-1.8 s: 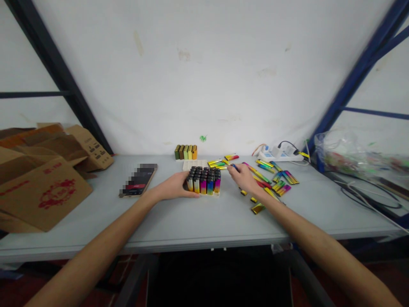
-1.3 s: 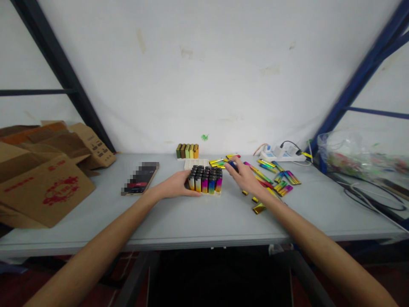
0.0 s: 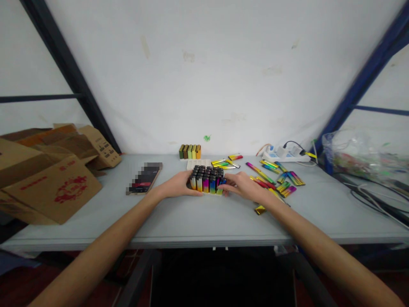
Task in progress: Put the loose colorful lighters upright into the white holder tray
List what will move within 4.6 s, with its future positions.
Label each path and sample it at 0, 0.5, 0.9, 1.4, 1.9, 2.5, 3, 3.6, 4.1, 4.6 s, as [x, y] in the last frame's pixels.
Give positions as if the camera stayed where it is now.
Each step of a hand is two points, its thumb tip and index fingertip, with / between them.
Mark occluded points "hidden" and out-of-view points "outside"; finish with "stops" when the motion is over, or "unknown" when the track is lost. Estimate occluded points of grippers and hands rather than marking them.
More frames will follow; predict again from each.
tray filled with lighters: [206, 181] [207, 180] [193, 198] [185, 186] [193, 160] stops
white holder tray: [198, 163] [198, 163] [199, 165] [213, 146] [216, 181] [220, 182] stops
blue and gold lighter: [221, 186] [221, 184] [209, 204] [201, 189] [206, 161] stops
pile of colorful lighters: [276, 181] [276, 181] [276, 181] [276, 181] [276, 181] [276, 181] [276, 181] [269, 183] [268, 184] [267, 187]
left hand: [202, 195]/[202, 174] [203, 195]/[203, 175] [187, 217]/[187, 196] [182, 201]/[175, 189] [193, 172]/[184, 165] [207, 191]/[203, 171] [213, 192]/[212, 173] [222, 179]/[219, 168] [239, 167]/[231, 166] [251, 173]/[245, 172]
right hand: [219, 188]/[224, 189] [222, 183]/[232, 190] [205, 177]/[203, 162] [212, 155]/[211, 140] [222, 190]/[217, 172] [260, 154]/[258, 155] [231, 159]/[229, 158] [255, 163]/[253, 163] [275, 164]/[273, 164] [257, 164]/[257, 170]

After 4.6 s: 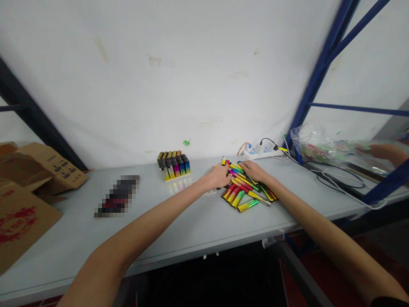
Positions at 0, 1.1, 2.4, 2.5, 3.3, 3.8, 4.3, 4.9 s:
white holder tray: [198, 190] [198, 190] [198, 193] [197, 194] [197, 194] [194, 195] [192, 197] [197, 195]
pile of colorful lighters: [247, 187] [240, 186] [235, 188] stops
red and gold lighter: hidden hidden [210, 170] [210, 175] [214, 174] [200, 185] [189, 183] [188, 182]
left hand: [233, 174]/[228, 173] [229, 166]/[227, 168] [195, 206]/[194, 182] [194, 208]/[192, 186] [193, 208]/[189, 189] stops
right hand: [239, 164]/[240, 169] [245, 197]/[240, 180] [208, 165]/[212, 171] [207, 168]/[210, 174] [206, 174]/[215, 181] [195, 178]/[199, 185] [190, 180]/[192, 182] [185, 184]/[190, 185]

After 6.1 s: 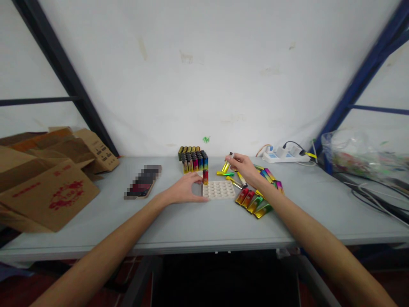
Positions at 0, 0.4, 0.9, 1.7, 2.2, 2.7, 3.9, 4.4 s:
silver and gold lighter: [227, 165] [227, 167] [228, 170] [213, 177] stops
right hand: [226, 158]/[229, 164] [222, 160]/[225, 169] [220, 167]/[228, 176] [211, 175]/[219, 179] [211, 181]/[216, 181] [229, 171]/[230, 170] [224, 161]/[224, 168] [226, 166]/[233, 173]

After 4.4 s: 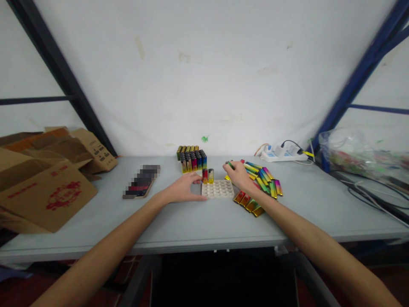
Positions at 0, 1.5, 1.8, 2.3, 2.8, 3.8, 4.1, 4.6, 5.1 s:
green and gold lighter: [230, 166] [216, 176] stops
silver and gold lighter: hidden [232, 180] [232, 179] [228, 169] [225, 163] [226, 164] [228, 164] [230, 165] [226, 171]
right hand: [224, 165]/[231, 172] [229, 176]/[229, 176] [233, 182]/[231, 183] [231, 171]/[230, 169] [228, 164]/[229, 165] [224, 160]/[225, 163] [222, 161]/[227, 171] [225, 164]/[233, 171] [222, 164]/[228, 172]

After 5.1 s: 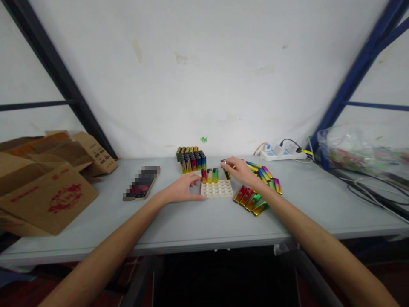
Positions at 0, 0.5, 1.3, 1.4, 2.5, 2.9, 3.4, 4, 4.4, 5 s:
silver and gold lighter: hidden hidden [238, 175] [238, 174] [229, 162] [231, 165] [232, 161] [232, 162] [228, 169] [227, 175]
right hand: [221, 164]/[228, 172] [221, 170]/[227, 176] [233, 169]/[231, 170] [233, 173]/[234, 171] [227, 164]/[228, 159] [225, 161]/[225, 169] [226, 159]/[234, 169] [226, 160]/[233, 169] [225, 164]/[230, 172] [229, 174]/[235, 177]

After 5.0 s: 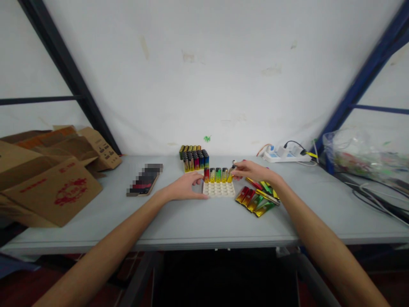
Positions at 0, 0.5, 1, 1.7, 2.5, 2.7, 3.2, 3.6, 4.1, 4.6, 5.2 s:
silver and gold lighter: [234, 163] [234, 163] [234, 163] [233, 164] [237, 156] [237, 156] [232, 167] [227, 164] [212, 176] [208, 178] [207, 176]
right hand: [232, 174]/[237, 177] [228, 178]/[235, 179] [238, 166]/[235, 166] [237, 168]/[229, 162] [231, 157]/[232, 158] [232, 153]/[234, 161] [225, 166]/[233, 173] [222, 163]/[225, 169] [213, 173]/[218, 179] [207, 176]/[211, 176] [239, 159]/[238, 159]

